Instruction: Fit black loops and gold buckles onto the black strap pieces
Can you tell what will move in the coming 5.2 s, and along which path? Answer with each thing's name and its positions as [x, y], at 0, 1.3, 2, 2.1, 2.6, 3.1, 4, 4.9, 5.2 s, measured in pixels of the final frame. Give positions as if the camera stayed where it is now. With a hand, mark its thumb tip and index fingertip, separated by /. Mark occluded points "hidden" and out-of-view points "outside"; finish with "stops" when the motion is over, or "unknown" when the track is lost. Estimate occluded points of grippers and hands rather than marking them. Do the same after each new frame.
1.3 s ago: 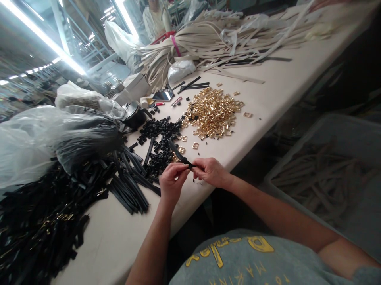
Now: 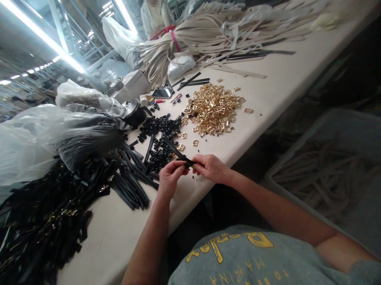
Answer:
black strap piece with gold buckle: [182, 157] [183, 155] [181, 157] [182, 157] [182, 157] [184, 159] [189, 165] [188, 160] [187, 158]
left hand: [185, 166]/[185, 163] [189, 167]/[187, 163] [187, 167]/[188, 164] [185, 166]/[186, 163] [187, 166]/[187, 162] [189, 167]/[188, 163] [192, 171]/[189, 163] [189, 166]/[187, 165] [192, 167]/[191, 164]
right hand: [193, 166]/[192, 169] [194, 164]/[190, 167] [195, 166]/[190, 168] [195, 166]/[190, 168] [193, 165]/[189, 164] [194, 166]/[188, 166] [196, 166]/[184, 159] [195, 165]/[186, 155] [195, 166]/[186, 156]

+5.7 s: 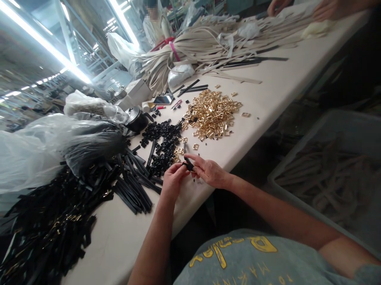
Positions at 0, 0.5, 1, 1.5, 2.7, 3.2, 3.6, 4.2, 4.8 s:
black strap piece with gold buckle: [188, 162] [176, 156] [177, 157] [175, 158] [175, 158] [112, 197] [44, 241] hidden hidden
black strap piece: hidden hidden hidden hidden hidden [149, 186] [149, 186] [151, 182] [170, 183]
left hand: [185, 166]/[185, 165] [183, 165]/[183, 167] [183, 165]/[182, 167] [182, 165]/[174, 159] [184, 166]/[185, 161] [118, 193]/[120, 191] [37, 248]/[41, 248] [147, 189]/[152, 183] [169, 187]/[170, 186]
right hand: [193, 168]/[184, 155] [186, 167]/[181, 167] [187, 167]/[183, 171] [187, 168]/[187, 174] [185, 168]/[184, 172] [187, 168]/[186, 163] [186, 173]/[185, 168] [185, 172]/[183, 171] [184, 175]/[180, 172]

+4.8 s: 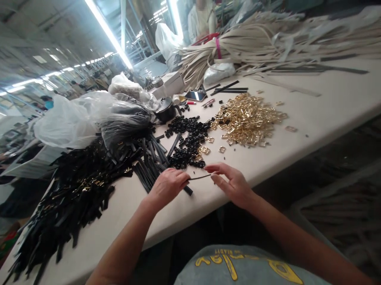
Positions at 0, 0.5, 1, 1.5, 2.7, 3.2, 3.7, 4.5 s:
black strap piece: [195, 178] [218, 179] [218, 181] [209, 187] [217, 169] [219, 172] [216, 178] [219, 173]
small black loop: hidden hidden hidden hidden [198, 164] [203, 165] [212, 177] hidden
left hand: [189, 182]/[190, 181] [200, 179]/[198, 180] [206, 179]/[203, 167] [205, 186]/[202, 172] [195, 162]/[192, 164] [201, 165]/[198, 165] [211, 176]/[210, 174] [209, 173]/[210, 176]
right hand: [210, 175]/[205, 170] [237, 178]/[236, 181] [213, 183]/[211, 178] [211, 189]/[211, 188] [214, 168]/[213, 171] [213, 169]/[213, 172] [219, 179]/[217, 182] [213, 175]/[215, 179]

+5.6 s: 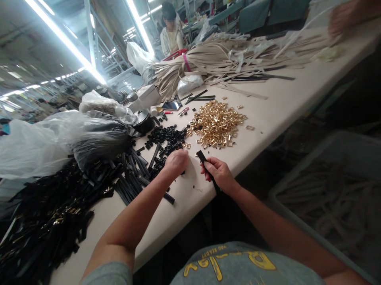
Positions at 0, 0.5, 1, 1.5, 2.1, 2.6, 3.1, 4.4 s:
black strap piece: [208, 170] [207, 171] [197, 182] [200, 182] [201, 172] [200, 172] [199, 172] [193, 171]
gold buckle: hidden [182, 156] [183, 164] [194, 170] [195, 170] [195, 172] [191, 170] [196, 172]
left hand: [184, 158]/[185, 158] [180, 155]/[183, 153] [181, 162]/[181, 159] [186, 173]/[189, 167] [191, 171]/[192, 168] [194, 175]/[194, 171] [188, 169]/[188, 168] [194, 172]/[192, 171]
right hand: [203, 162]/[201, 166] [201, 163]/[200, 168] [191, 176]/[192, 184] [194, 170]/[191, 178] [194, 172]/[193, 177] [194, 172]/[197, 181] [199, 174]/[199, 179] [195, 176]/[196, 182]

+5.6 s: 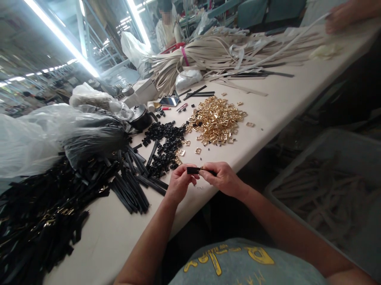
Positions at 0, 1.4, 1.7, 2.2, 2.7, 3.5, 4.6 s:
black strap piece: [196, 170] [193, 155] [192, 149] [186, 147] [183, 152] [181, 154] [181, 166]
left hand: [191, 169]/[194, 172] [191, 166]/[191, 164] [196, 166]/[195, 165] [165, 165]/[166, 166] [169, 167]/[170, 166] [179, 163]/[179, 166] [186, 176]/[185, 174]
right hand: [200, 172]/[205, 181] [189, 167]/[189, 165] [190, 160]/[187, 162] [192, 160]/[192, 164] [190, 165]/[191, 171] [187, 167]/[189, 173] [189, 175]/[193, 180]

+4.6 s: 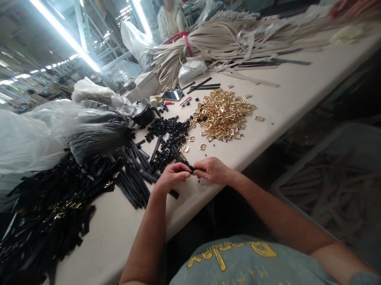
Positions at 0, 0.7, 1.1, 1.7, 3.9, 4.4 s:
black strap piece: [185, 162] [186, 158] [183, 153] [185, 151] [190, 161] [185, 158]
left hand: [191, 174]/[190, 171] [191, 167]/[191, 163] [192, 165]/[192, 162] [190, 164]/[191, 161] [197, 166]/[200, 156] [197, 167]/[198, 159]
right hand: [194, 172]/[198, 177] [194, 168]/[198, 172] [196, 164]/[191, 167] [194, 164]/[193, 167] unknown

